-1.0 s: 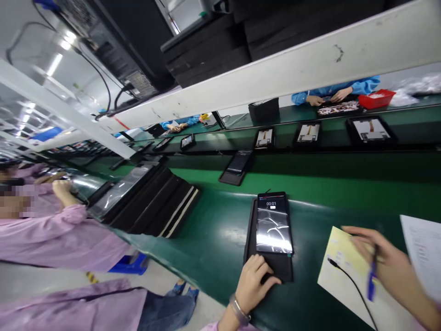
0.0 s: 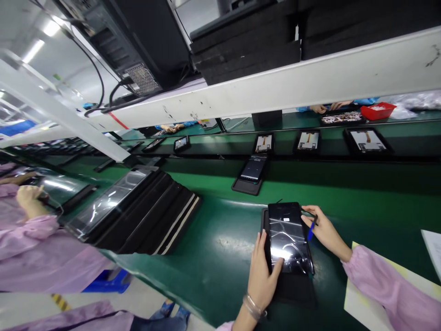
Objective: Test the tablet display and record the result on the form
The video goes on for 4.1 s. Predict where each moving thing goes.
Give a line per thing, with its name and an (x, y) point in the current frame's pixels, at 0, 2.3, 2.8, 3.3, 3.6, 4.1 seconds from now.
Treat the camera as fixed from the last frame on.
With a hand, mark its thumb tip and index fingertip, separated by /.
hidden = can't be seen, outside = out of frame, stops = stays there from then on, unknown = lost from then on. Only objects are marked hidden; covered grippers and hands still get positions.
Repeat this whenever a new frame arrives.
black tablet in a foam tray: (287, 246) outside outside stops
black tablet in a foam tray: (251, 173) (251, 173) (251, 173) (293, 176) (298, 182) (278, 257)
blue ballpoint pen: (312, 227) hidden hidden outside outside (384, 323)
left hand: (279, 261)/(265, 235) outside (187, 20)/outside (290, 198)/(289, 196) (289, 203)/(294, 202) (253, 302)/(265, 303)

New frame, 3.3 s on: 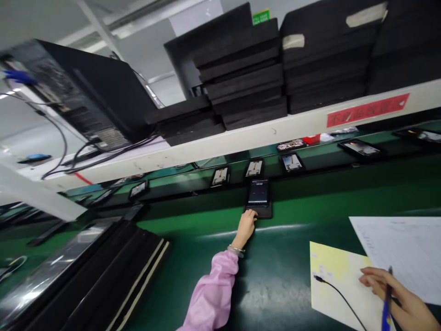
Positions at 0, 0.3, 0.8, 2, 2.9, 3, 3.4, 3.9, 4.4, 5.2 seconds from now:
black tablet in a foam tray: (258, 197) (262, 201) (255, 280) (259, 295) (258, 287) stops
blue ballpoint pen: (387, 299) (376, 309) (335, 302) (313, 279) (309, 267) (318, 266) (323, 267) (305, 275) stops
black USB cable: (329, 284) (329, 284) (323, 285) (298, 264) (299, 262) (299, 262) (299, 262) (296, 262) stops
left hand: (259, 216)/(258, 216) (256, 221)/(260, 219) outside (217, 292)/(233, 276) (260, 300)/(273, 281) (293, 318)/(293, 300) (291, 322)/(289, 311) (278, 318)/(279, 313) (276, 321)/(277, 318) (276, 319)/(276, 314)
right hand: (368, 279)/(361, 272) (359, 280)/(350, 275) (328, 284)/(322, 285) (304, 266)/(300, 270) (301, 257)/(296, 253) (307, 252)/(304, 249) (312, 253)/(309, 251) (303, 262)/(293, 257) stops

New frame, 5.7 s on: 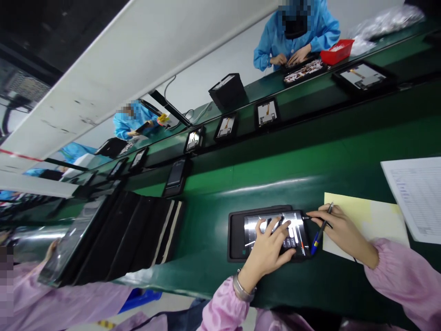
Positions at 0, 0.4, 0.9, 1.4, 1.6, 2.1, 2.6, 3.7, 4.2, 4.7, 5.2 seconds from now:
black tablet in a foam tray: (269, 234) (269, 234) (271, 234) (262, 235) (269, 231) (265, 223) (271, 169) (287, 147) stops
blue ballpoint pen: (321, 230) (322, 229) (323, 230) (379, 232) (337, 251) (300, 245) (330, 244) outside outside outside outside
black USB cable: (309, 218) (310, 218) (313, 219) (361, 212) (317, 227) (289, 224) (314, 243) (326, 234) (326, 234) hidden hidden
white printed paper form: (417, 198) (417, 198) (417, 198) (417, 198) (417, 198) (417, 198) (417, 198) outside outside outside outside
left hand: (295, 250)/(290, 235) (304, 268)/(292, 234) (318, 266)/(310, 219) (305, 258)/(292, 213) (241, 226)/(228, 210) (224, 239)/(221, 228) (248, 178)/(246, 167) (218, 195)/(209, 195) (301, 189)/(301, 182) (428, 228)/(414, 222) (426, 224)/(417, 216)
right hand: (317, 215)/(308, 215) (317, 219)/(312, 221) (321, 218)/(314, 222) (365, 219)/(358, 215) (325, 232)/(325, 236) (289, 231)/(293, 235) (323, 244)/(317, 249) (420, 186)/(425, 207) (415, 187)/(429, 207) (420, 191)/(439, 210) (418, 190)/(436, 209)

